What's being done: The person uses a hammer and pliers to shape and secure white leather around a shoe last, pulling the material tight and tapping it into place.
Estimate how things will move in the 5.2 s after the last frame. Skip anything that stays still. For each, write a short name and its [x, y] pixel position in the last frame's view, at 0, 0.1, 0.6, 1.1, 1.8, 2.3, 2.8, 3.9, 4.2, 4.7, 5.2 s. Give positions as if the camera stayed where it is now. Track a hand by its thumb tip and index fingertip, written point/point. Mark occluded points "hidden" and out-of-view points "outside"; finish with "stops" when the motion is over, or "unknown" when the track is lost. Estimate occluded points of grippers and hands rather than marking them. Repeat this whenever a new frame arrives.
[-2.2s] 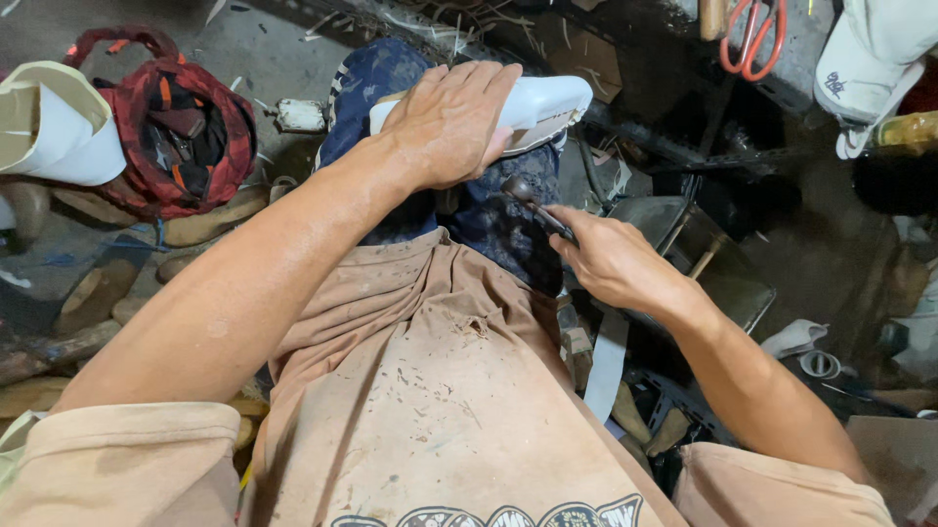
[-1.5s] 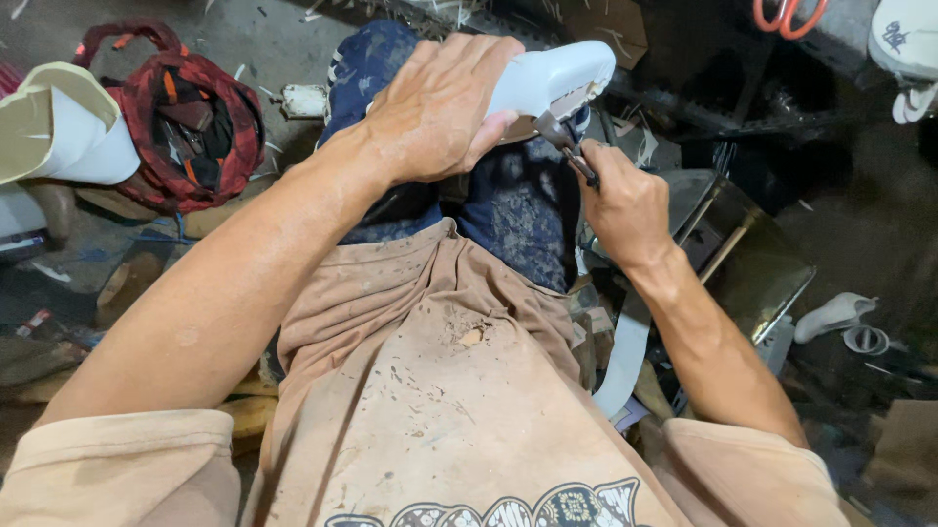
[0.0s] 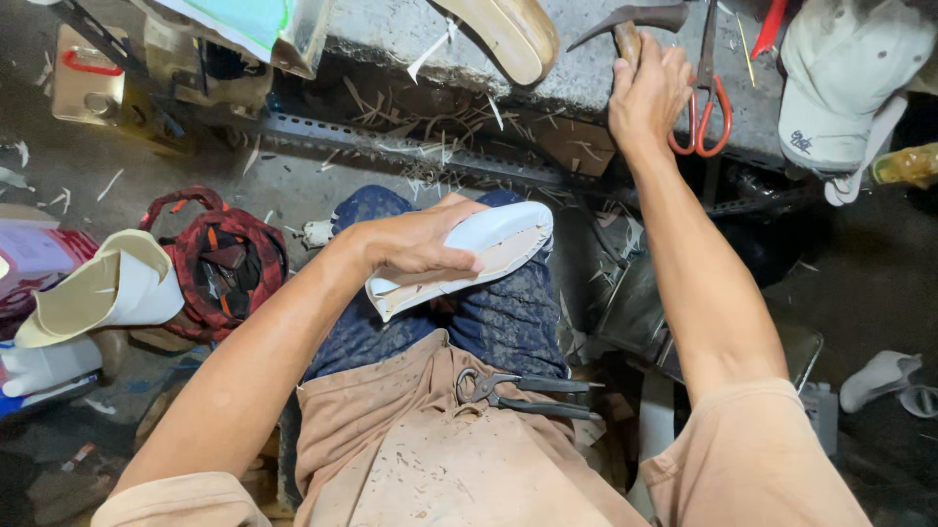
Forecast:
white leather shoe on a wooden last: [466, 258] [463, 253] [463, 260] [454, 255] [462, 254] [465, 250] [461, 254] [474, 266] [486, 272] [479, 278] [477, 273]
cobbler's hammer with wooden handle: [630, 44] [640, 43] [573, 256] [548, 269] [503, 319] [431, 320] [508, 281] [621, 301] [579, 295] [572, 251] [568, 309]
left hand: [481, 268]/[491, 218] [473, 267]/[487, 217] [473, 263]/[492, 216] [474, 265]/[488, 219] [471, 212]/[488, 212] [473, 214]/[489, 209] [471, 217]/[487, 213] [478, 325]/[464, 262] [486, 316]/[478, 277] [490, 322]/[477, 282] [481, 305]/[467, 267]
right hand: [618, 67]/[641, 41] [636, 74]/[651, 49] [549, 242]/[545, 248] [528, 249]/[533, 252] [465, 295]/[478, 281] [439, 311]/[452, 303] [507, 265]/[517, 270] [604, 302]/[596, 290] [551, 292]/[555, 287] [528, 262]/[553, 269] [529, 306]/[544, 311]

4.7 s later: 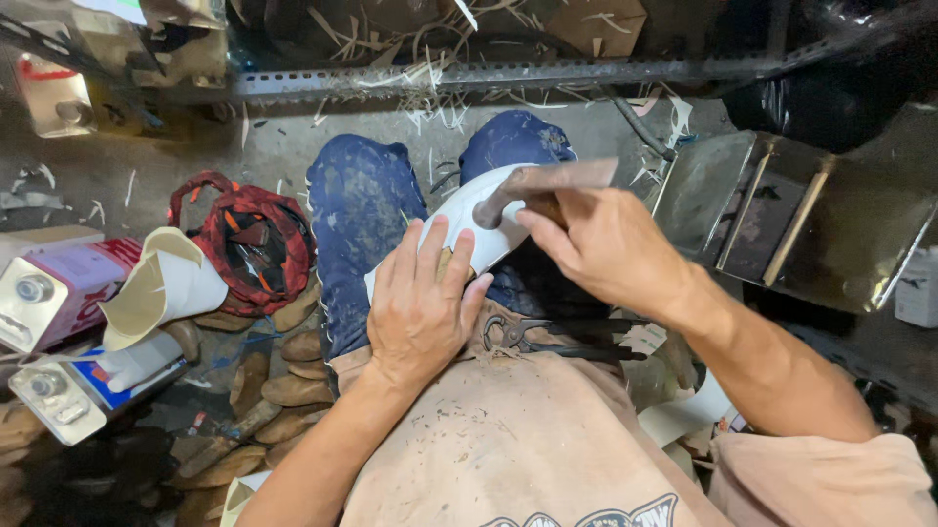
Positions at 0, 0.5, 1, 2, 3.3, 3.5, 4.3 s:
white leather shoe on a wooden last: [469, 231] [467, 225] [462, 229] [463, 221] [446, 213] [446, 216] [452, 223]
cobbler's hammer with wooden handle: [554, 190] [569, 255] [628, 271] [638, 149] [549, 285] [592, 305] outside
left hand: [491, 278]/[468, 236] [477, 261]/[456, 219] [464, 253]/[444, 214] [478, 260]/[456, 219] [426, 212]/[429, 196] [425, 211]/[428, 197] [448, 272]/[434, 233]
right hand: [514, 206]/[550, 206] [533, 253]/[554, 253] [594, 248]/[591, 244] [605, 153]/[627, 156] [546, 266]/[550, 257] [551, 263]/[556, 277] outside

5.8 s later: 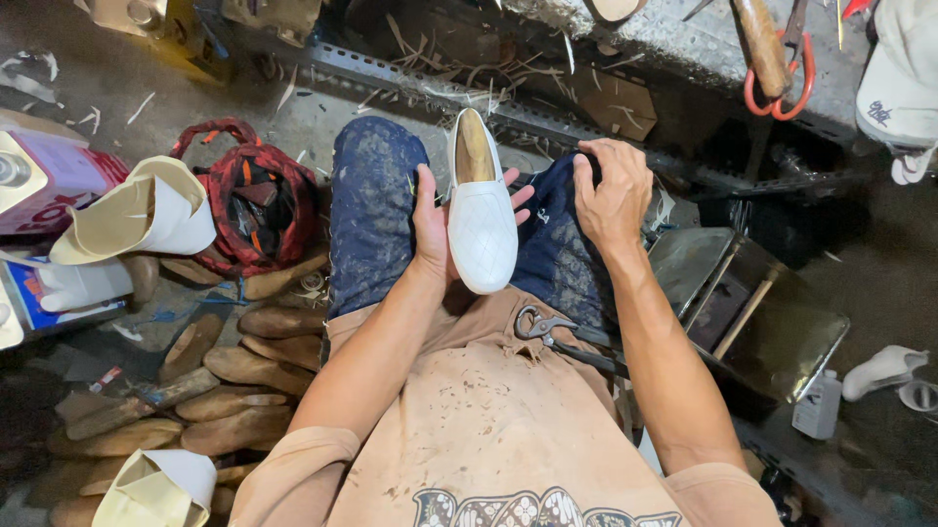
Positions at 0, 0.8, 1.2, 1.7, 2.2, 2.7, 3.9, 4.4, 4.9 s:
white leather shoe on a wooden last: [479, 202] [481, 203] [508, 228] [547, 259] [569, 232] [540, 229] [576, 238] [550, 237] [560, 241]
metal lasting pliers: [569, 337] [568, 340] [627, 325] [632, 249] [636, 255] [645, 296] [632, 289] [604, 294] [597, 309]
left hand: [418, 165]/[501, 163] [431, 166]/[504, 173] [524, 267]/[475, 189] [560, 230]/[566, 180] [569, 242]/[580, 194] [553, 221]/[548, 177] [566, 266]/[584, 198] [554, 264]/[563, 195] [572, 247]/[573, 200]
right hand: [578, 156]/[579, 149] [583, 350]/[595, 337] [616, 342]/[585, 340] [642, 283]/[633, 247] [688, 275]/[681, 276] [641, 317]/[612, 324] [637, 324]/[622, 325] [612, 331]/[599, 303] [610, 342]/[600, 312]

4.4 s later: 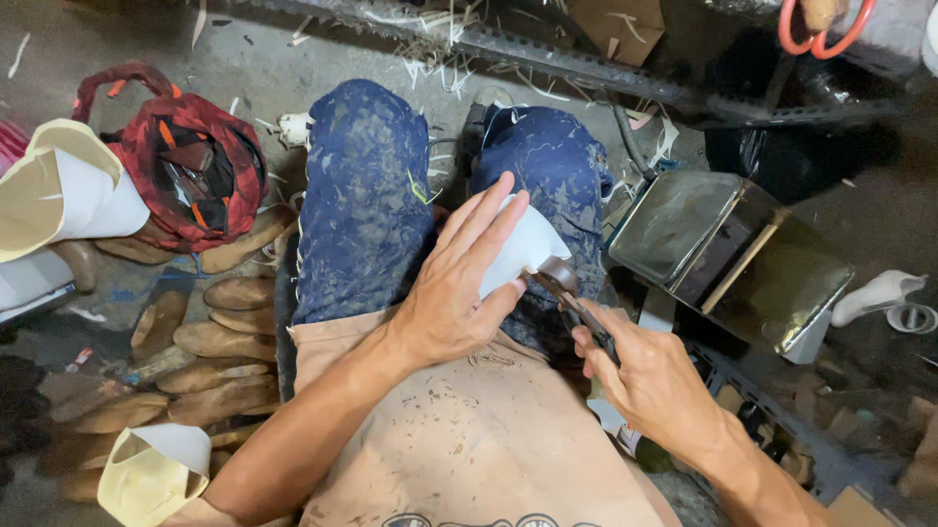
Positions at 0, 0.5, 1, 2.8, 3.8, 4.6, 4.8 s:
white leather shoe on a wooden last: [510, 252] [523, 256] [522, 240] [488, 270] [464, 285] [489, 248] [483, 259]
metal lasting pliers: [579, 307] [570, 318] [559, 298] [564, 319] [564, 319] [564, 319] [531, 331]
cobbler's hammer with wooden handle: [821, 13] [821, 13] hidden hidden [567, 266] outside outside
left hand: [516, 281]/[524, 200] [537, 265]/[539, 198] [514, 251]/[543, 201] [515, 225]/[515, 182] [492, 255]/[505, 177] [478, 215]/[465, 143] [491, 243]/[483, 166]
right hand: [588, 345]/[575, 309] [585, 353]/[577, 316] [577, 325]/[539, 298] outside [544, 269]/[548, 251] outside [561, 281]/[583, 257]

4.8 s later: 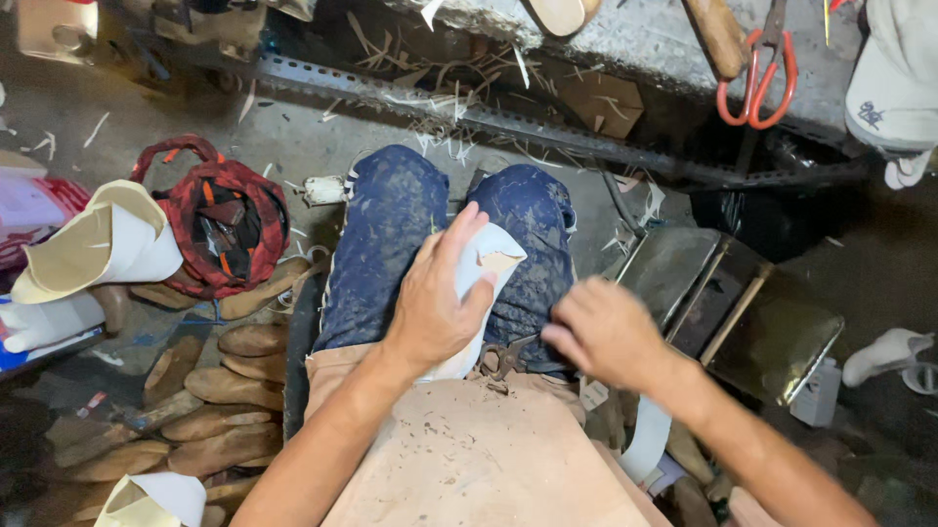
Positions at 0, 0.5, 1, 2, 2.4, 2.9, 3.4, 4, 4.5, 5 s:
white leather shoe on a wooden last: [478, 290] [506, 307] [527, 283] [525, 280] [518, 282] [517, 283] [520, 283] [518, 285] [513, 281] [515, 278]
metal lasting pliers: [520, 356] [575, 362] [587, 310] [584, 310] [574, 318] [586, 305] [575, 318] [577, 314] [523, 379] [526, 358]
left hand: [484, 277]/[478, 212] [501, 294]/[526, 244] [525, 303]/[538, 250] [523, 302]/[534, 250] [525, 295]/[532, 257] [524, 294]/[536, 254] [529, 290]/[532, 251] [529, 291]/[528, 247] [527, 285]/[520, 243] [532, 283]/[506, 227]
right hand: [548, 314]/[568, 294] [569, 387]/[560, 393] [636, 338]/[629, 306] [629, 338]/[617, 305] [616, 358]/[614, 334] [618, 329]/[614, 300] [593, 346]/[602, 329] [588, 338]/[598, 334] [540, 392]/[549, 394] [706, 8]/[709, 23]

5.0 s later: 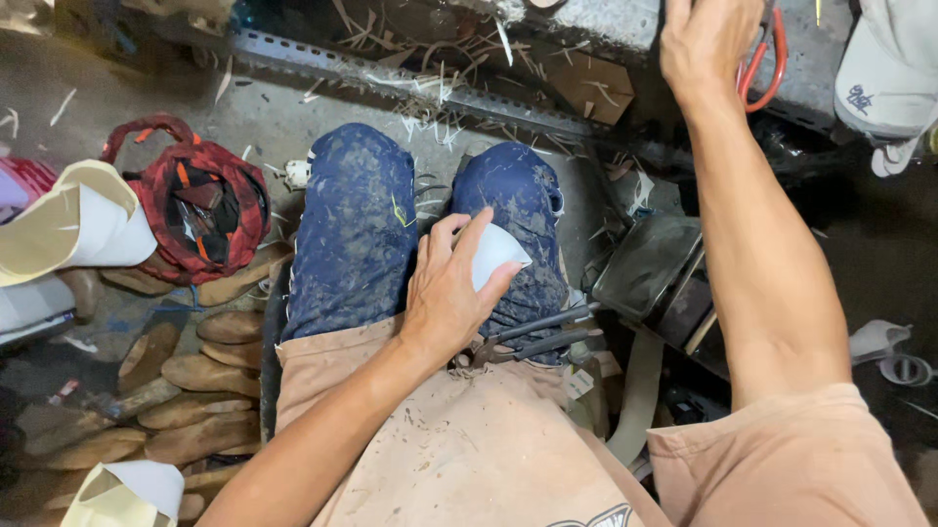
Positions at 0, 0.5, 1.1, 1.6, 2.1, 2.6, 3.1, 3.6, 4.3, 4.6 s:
white leather shoe on a wooden last: [495, 261] [482, 250] [472, 254] [441, 284] [428, 306] [434, 252] [428, 250] [430, 261] [428, 263] [429, 248]
cobbler's hammer with wooden handle: hidden [581, 260] [562, 209] [623, 283] [549, 286] [629, 283] [532, 257] [544, 294] [655, 274] [544, 338]
left hand: [512, 266]/[487, 207] [517, 260]/[434, 182] [500, 260]/[420, 175] [481, 252]/[462, 186] [470, 266]/[453, 184] [473, 276]/[442, 204] [473, 279]/[439, 209] [469, 280]/[435, 212] [469, 277]/[435, 214] [466, 264]/[438, 201]
right hand: outside [552, 276]/[547, 246] [551, 226]/[565, 249] [569, 263]/[568, 254] [523, 282]/[528, 261] [584, 273]/[571, 286] [522, 267]/[545, 274] [504, 273]/[521, 272] [536, 266]/[538, 281] [510, 314]/[525, 337]

